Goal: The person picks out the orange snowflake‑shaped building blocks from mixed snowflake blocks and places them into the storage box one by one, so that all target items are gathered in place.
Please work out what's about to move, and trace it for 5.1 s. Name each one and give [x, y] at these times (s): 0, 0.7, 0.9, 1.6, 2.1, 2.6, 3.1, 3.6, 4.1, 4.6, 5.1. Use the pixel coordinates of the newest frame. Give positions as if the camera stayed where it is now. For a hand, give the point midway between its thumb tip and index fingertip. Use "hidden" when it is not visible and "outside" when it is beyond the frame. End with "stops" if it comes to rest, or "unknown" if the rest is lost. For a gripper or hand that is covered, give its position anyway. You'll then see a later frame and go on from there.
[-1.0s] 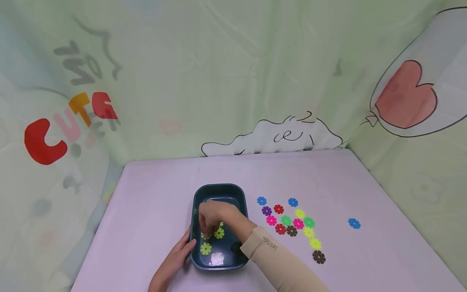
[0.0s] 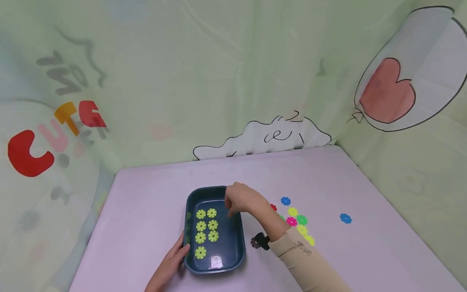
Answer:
yellow snowflake block: [293, 212] [293, 212] [293, 212] [293, 212] [292, 212] [292, 210] [292, 209] [293, 211] [284, 210] [258, 205] [225, 214]
right hand: [239, 213] [280, 208] [290, 207] [301, 211] [301, 211] [301, 211] [301, 211] [302, 211] [293, 209] [266, 205] [235, 212]

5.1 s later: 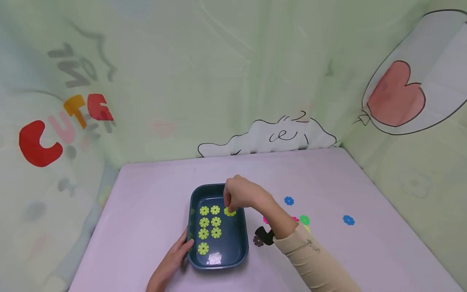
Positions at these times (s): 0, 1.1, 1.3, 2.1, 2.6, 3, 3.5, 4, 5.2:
yellow snowflake block: [230, 212] [213, 233] [213, 235] [218, 245] stops
right hand: [239, 210] [220, 229] [219, 231] [225, 240] [224, 239] [224, 237] [222, 229] [228, 223] [298, 220]

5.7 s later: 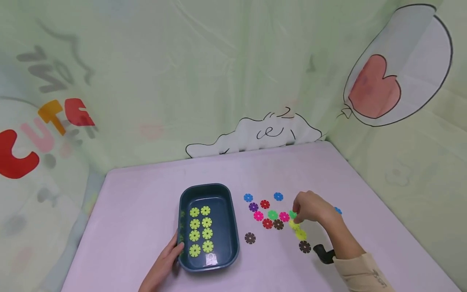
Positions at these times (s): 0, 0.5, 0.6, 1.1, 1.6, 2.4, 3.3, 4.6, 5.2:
yellow snowflake block: [301, 234] [301, 234] [301, 234] [300, 233] [300, 234] [296, 230] [249, 217] [197, 237] [196, 251]
right hand: [304, 219] [309, 229] [309, 231] [310, 235] [310, 235] [306, 228] [257, 215] [205, 233] [203, 244]

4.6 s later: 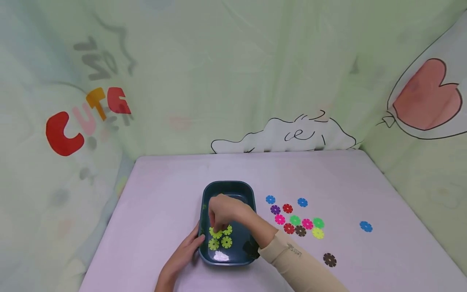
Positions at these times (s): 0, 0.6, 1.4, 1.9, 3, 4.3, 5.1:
yellow snowflake block: [217, 233] [214, 246] [215, 257] stops
right hand: [225, 230] [222, 240] [224, 249] [224, 251] [247, 232] [329, 230] [328, 233]

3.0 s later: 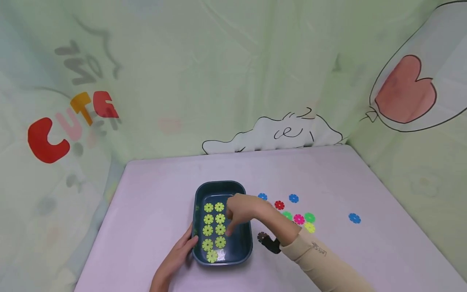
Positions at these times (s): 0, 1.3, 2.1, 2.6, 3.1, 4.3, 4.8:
yellow snowflake block: [310, 228] [310, 228] [307, 227] [308, 226] [307, 225] [283, 196] [250, 194]
right hand: [240, 230] [320, 224] [319, 227] [321, 229] [318, 222] [292, 194] [260, 192]

